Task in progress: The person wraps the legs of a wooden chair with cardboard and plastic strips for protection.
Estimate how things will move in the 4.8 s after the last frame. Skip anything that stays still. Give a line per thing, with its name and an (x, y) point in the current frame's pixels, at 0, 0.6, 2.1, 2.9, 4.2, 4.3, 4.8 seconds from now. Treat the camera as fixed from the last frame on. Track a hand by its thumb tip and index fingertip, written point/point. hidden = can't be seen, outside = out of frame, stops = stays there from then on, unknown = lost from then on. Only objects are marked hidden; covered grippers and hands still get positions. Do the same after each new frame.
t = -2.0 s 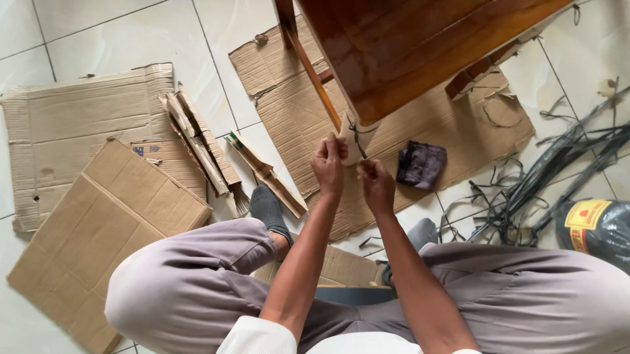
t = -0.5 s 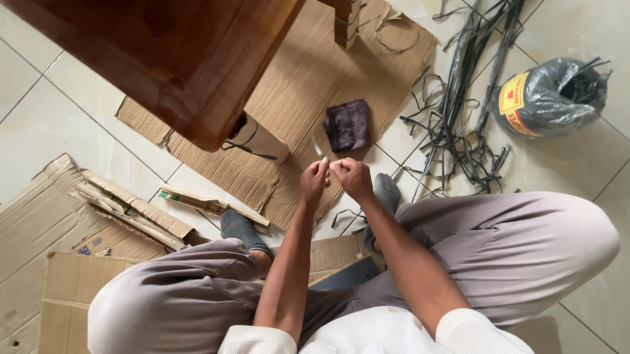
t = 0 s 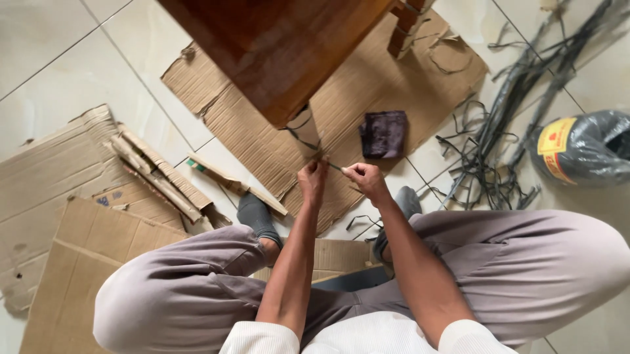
short black plastic strip: (335, 167) (330, 117) (307, 120) (300, 146) (284, 137) stops
left hand: (323, 157)/(325, 169) (250, 99)/(247, 93) (286, 140)/(287, 141) (291, 139)/(296, 140) (277, 135)/(285, 139) (276, 132)/(287, 135) (283, 138)/(287, 137)
right hand: (343, 170)/(344, 174) (330, 84)/(331, 89) (320, 127)/(318, 135) (297, 152)/(298, 148) (291, 144)/(287, 137) (291, 144)/(290, 136) (294, 140)/(296, 133)

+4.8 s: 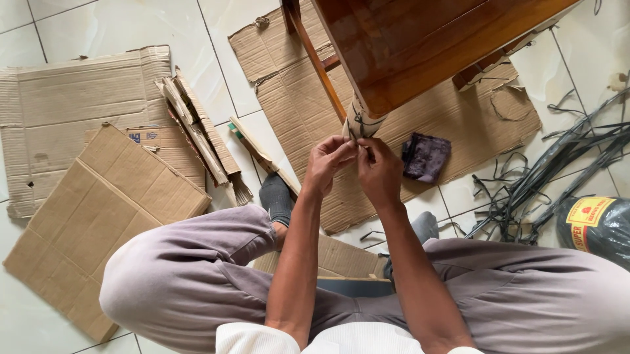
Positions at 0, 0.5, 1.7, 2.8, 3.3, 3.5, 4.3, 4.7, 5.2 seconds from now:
left hand: (349, 142)/(351, 141) (345, 146)/(344, 140) (343, 139)/(344, 141) (347, 148)/(347, 146) (357, 155)/(353, 151) (353, 146)/(353, 143) (352, 139)/(351, 135) stops
right hand: (362, 147)/(365, 141) (356, 149)/(356, 142) (375, 138)/(380, 136) (362, 148)/(359, 139) (358, 151)/(359, 139) (361, 148)/(360, 138) (365, 142)/(369, 139) (362, 145)/(361, 137) (360, 144)/(361, 136)

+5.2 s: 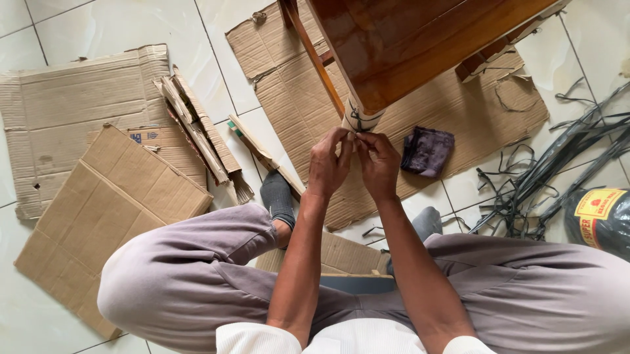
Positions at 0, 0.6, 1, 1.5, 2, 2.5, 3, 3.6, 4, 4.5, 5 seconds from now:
left hand: (350, 136)/(348, 134) (348, 137)/(349, 129) (350, 134)/(350, 128) (347, 129)/(346, 125) (351, 137)/(355, 136) (352, 137)/(355, 137) (350, 134)/(353, 135) (352, 143)/(348, 145) (385, 178)/(378, 177) (406, 217)/(401, 202) (407, 221)/(402, 205)
right hand: (359, 142)/(360, 134) (358, 141)/(357, 135) (360, 142)/(361, 136) (361, 148)/(363, 147) (355, 150)/(359, 148) (355, 151)/(357, 149) (350, 154)/(350, 155) (360, 165)/(358, 164) (410, 171)/(408, 174) (461, 198)/(473, 203) (498, 212)/(512, 213)

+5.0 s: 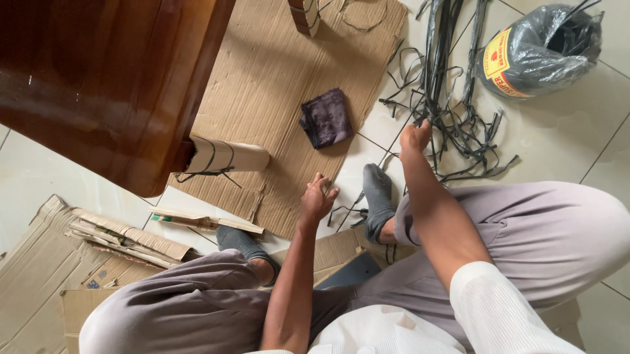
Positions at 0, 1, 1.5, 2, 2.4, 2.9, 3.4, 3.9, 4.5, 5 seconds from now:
short black plastic strip: (419, 120) (329, 165) (324, 178) (296, 157) (280, 164) (257, 172) (234, 118) (232, 153) (243, 174) (244, 177)
thin curled plastic strip: hidden hidden hidden hidden (296, 178) (279, 194) stops
left hand: (338, 190)/(328, 179) (341, 187)/(334, 177) (332, 185)/(326, 173) (289, 160)/(284, 149) (266, 168)/(273, 172) (242, 183)/(247, 185) (174, 166)/(181, 164) (201, 166)/(204, 164) (234, 177)/(240, 177) (239, 177)/(245, 179)
right hand: (414, 124)/(427, 116) (331, 158)/(329, 160) (320, 173)/(323, 170) (303, 146)/(308, 156) (288, 151)/(295, 158) (269, 159)/(277, 161) (257, 105)/(263, 108) (249, 133)/(254, 135) (254, 164)/(258, 170) (253, 180)/(248, 178)

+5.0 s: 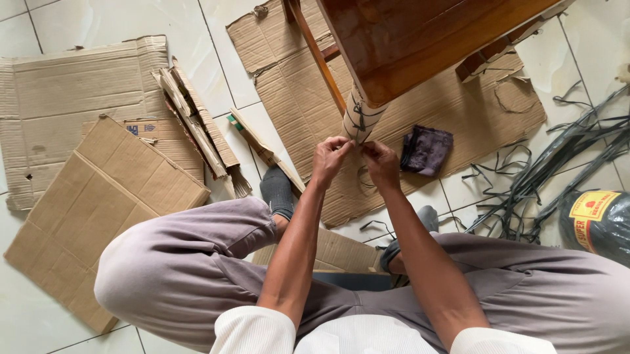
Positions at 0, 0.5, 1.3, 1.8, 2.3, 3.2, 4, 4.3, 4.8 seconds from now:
left hand: (352, 141)/(353, 145) (357, 155)/(358, 159) (349, 141)/(352, 143) (339, 139)/(341, 141) (335, 142)/(337, 147) (345, 136)/(351, 138) (345, 143)/(346, 135) (346, 144)/(341, 143) (342, 131)/(337, 133)

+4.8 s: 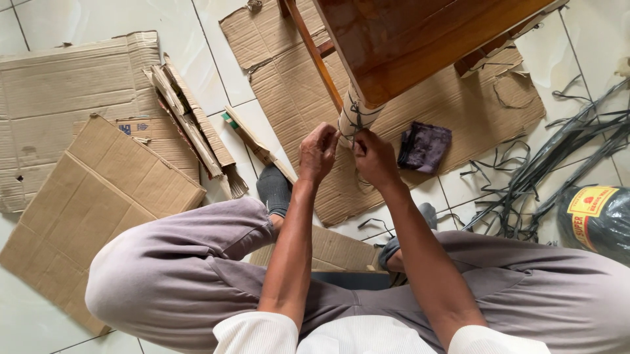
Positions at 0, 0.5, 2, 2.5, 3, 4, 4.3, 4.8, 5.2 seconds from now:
left hand: (339, 132)/(334, 134) (335, 124)/(333, 131) (340, 141)/(345, 139) stops

